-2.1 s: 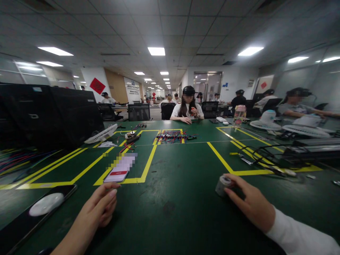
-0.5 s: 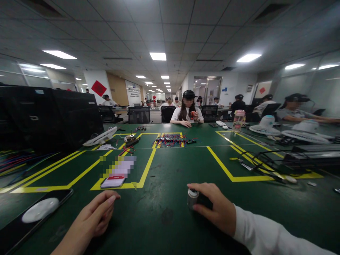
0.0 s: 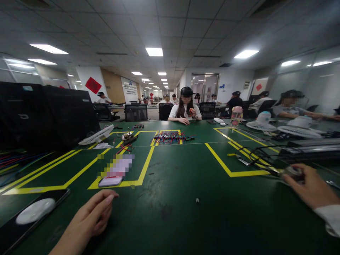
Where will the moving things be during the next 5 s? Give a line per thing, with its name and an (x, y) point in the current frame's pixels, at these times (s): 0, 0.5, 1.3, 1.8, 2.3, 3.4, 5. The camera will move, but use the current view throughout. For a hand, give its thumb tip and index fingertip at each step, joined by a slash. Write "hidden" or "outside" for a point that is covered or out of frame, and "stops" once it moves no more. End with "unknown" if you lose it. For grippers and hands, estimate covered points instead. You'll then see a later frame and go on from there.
silver cylindrical motor: (293, 174) (308, 182) stops
small dark metal gear: (198, 200) (198, 200) (198, 200) (196, 199) hidden (238, 153) hidden
right hand: (283, 175)/(289, 169) (214, 197)/(205, 186) (202, 210)/(194, 197) (194, 198)/(192, 194) (194, 213)/(193, 206) (239, 157)/(239, 154) unknown

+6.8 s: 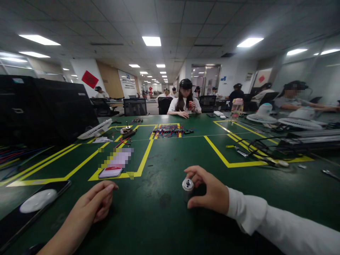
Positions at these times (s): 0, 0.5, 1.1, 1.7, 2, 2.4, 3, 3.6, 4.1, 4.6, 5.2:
silver cylindrical motor: (188, 188) (187, 191) (187, 191) (187, 191) (187, 191) (186, 188) (304, 171) stops
right hand: (188, 208)/(185, 174) (186, 186)/(183, 184) (196, 177)/(192, 174) (200, 202)/(196, 201) (207, 179)/(199, 172) (189, 197)/(181, 181) (290, 167)/(304, 167) (215, 201)/(211, 194) (199, 198)/(197, 196) (301, 158)/(305, 158) (309, 161)/(318, 164)

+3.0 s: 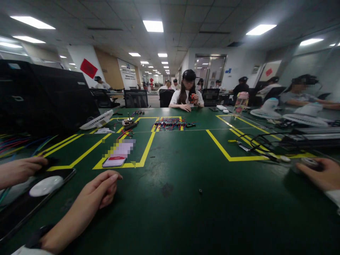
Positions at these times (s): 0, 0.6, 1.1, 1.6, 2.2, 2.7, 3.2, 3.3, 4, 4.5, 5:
silver cylindrical motor: (305, 166) (309, 168) (309, 168) (309, 168) (309, 168) (309, 168) (309, 168) (308, 168) (188, 179) (183, 183) (182, 185)
right hand: (291, 162)/(305, 163) (216, 192)/(212, 185) (201, 188)/(199, 186) (304, 154)/(308, 154) (311, 157)/(321, 160) unknown

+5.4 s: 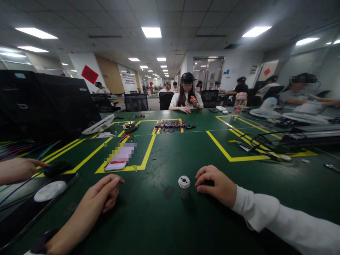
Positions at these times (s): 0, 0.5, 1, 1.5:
right hand: (197, 189)/(197, 187) (196, 192)/(197, 188) (185, 203)/(183, 170) unknown

